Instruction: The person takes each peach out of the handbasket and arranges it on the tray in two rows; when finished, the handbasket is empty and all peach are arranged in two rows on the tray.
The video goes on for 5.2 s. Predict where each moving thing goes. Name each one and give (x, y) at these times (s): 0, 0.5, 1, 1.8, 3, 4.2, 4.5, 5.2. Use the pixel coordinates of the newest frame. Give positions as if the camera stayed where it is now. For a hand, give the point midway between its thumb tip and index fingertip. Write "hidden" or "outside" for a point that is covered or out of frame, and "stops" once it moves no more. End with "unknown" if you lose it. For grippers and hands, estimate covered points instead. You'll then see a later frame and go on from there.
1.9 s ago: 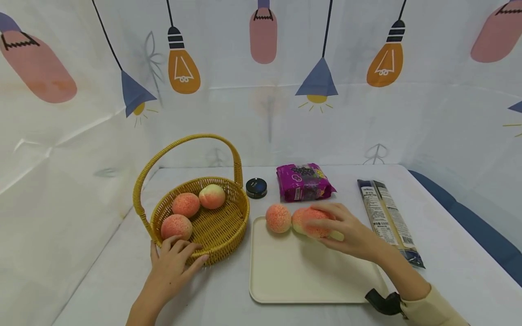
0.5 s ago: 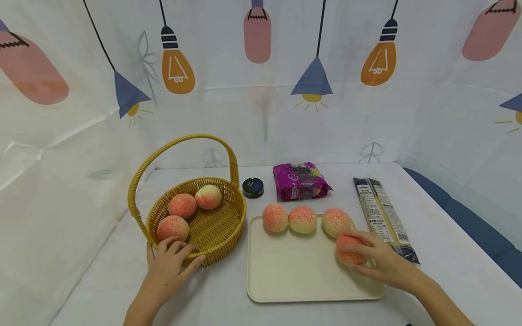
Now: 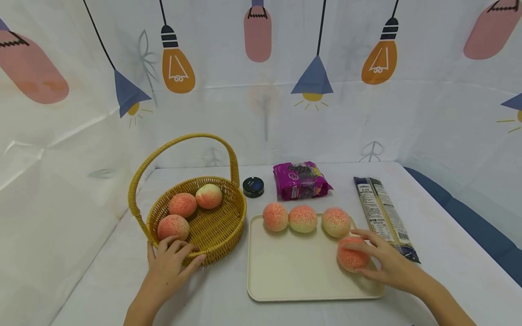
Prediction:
pink and cream peach: (173, 229) (173, 229) (173, 229) (174, 225) (214, 215) stops
left hand: (200, 257) (199, 255) (195, 243) (195, 230) (223, 251) (200, 253) stops
right hand: (353, 263) (356, 263) (360, 262) (364, 259) (354, 254) (231, 223) (221, 219) (209, 226)

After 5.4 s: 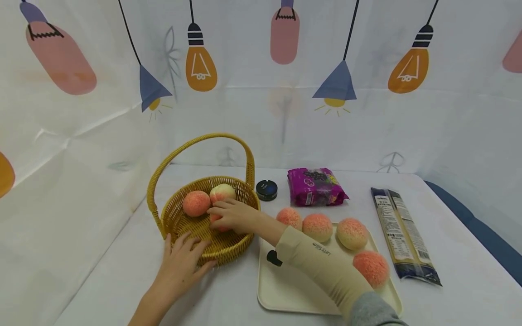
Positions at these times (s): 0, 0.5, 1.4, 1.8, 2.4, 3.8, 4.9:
pink and cream peach: (223, 217) (223, 217) (223, 215) (225, 217) (223, 216) (257, 214) (324, 242)
right hand: (218, 228) (215, 230) (217, 229) (218, 229) (215, 229) (250, 226) (319, 254)

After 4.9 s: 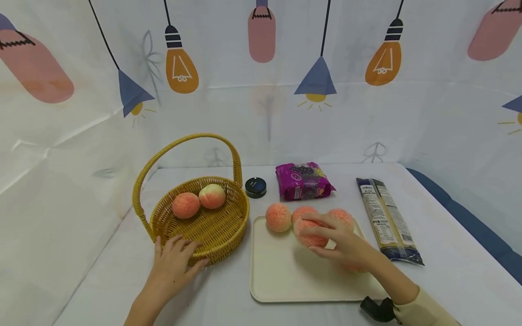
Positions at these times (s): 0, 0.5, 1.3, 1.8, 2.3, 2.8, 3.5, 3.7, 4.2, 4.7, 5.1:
pink and cream peach: (311, 232) (322, 241) (328, 250) stops
right hand: (307, 244) (318, 256) (329, 259) (331, 254) (316, 241) (286, 235) (239, 221) (229, 217) (210, 211) stops

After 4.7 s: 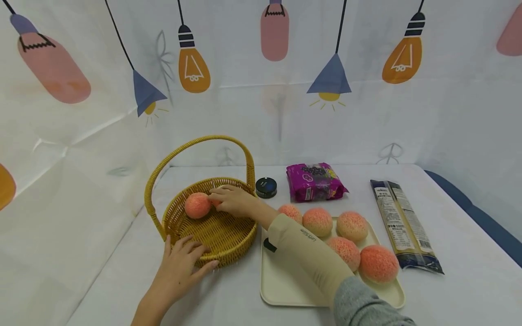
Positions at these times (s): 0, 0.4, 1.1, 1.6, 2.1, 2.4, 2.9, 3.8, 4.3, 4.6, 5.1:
pink and cream peach: (223, 197) (223, 197) (224, 197) (226, 194) (228, 192) (229, 191) (232, 193) (269, 213) (290, 238) (298, 245) (307, 250)
right hand: (219, 211) (222, 211) (219, 207) (219, 203) (218, 200) (218, 201) (222, 201) (260, 221) (284, 248) (291, 254) (299, 260)

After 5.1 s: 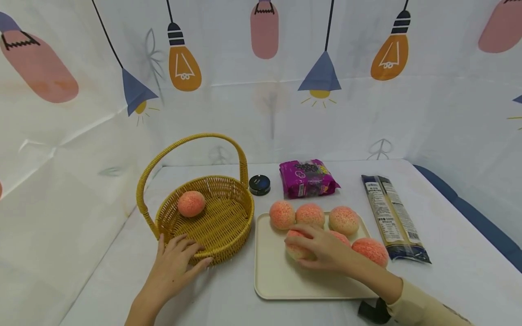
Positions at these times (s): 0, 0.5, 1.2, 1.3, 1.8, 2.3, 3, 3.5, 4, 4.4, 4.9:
pink and cream peach: (192, 204) (192, 204) (192, 204) (192, 204) (192, 204) (192, 204) (192, 204) (190, 204) (190, 204) (200, 203) (217, 196)
right hand: (293, 255) (293, 251) (280, 250) (270, 249) (242, 239) (222, 227) (203, 208) (194, 202) (192, 210) (211, 210) (222, 202)

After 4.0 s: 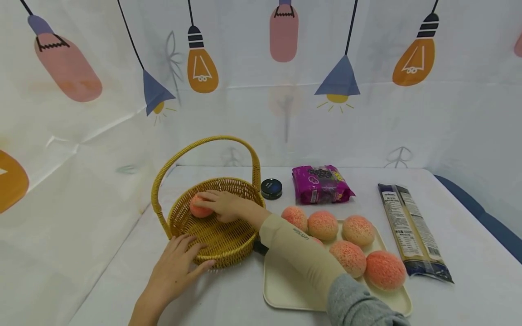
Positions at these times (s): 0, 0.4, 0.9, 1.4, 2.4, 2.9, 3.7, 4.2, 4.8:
pink and cream peach: (202, 205) (212, 204) (229, 198) (230, 198) (231, 199) (239, 214) stops
right hand: (204, 211) (222, 211) (234, 204) (226, 205) (230, 205) (233, 216) (234, 216) (232, 218) (230, 221)

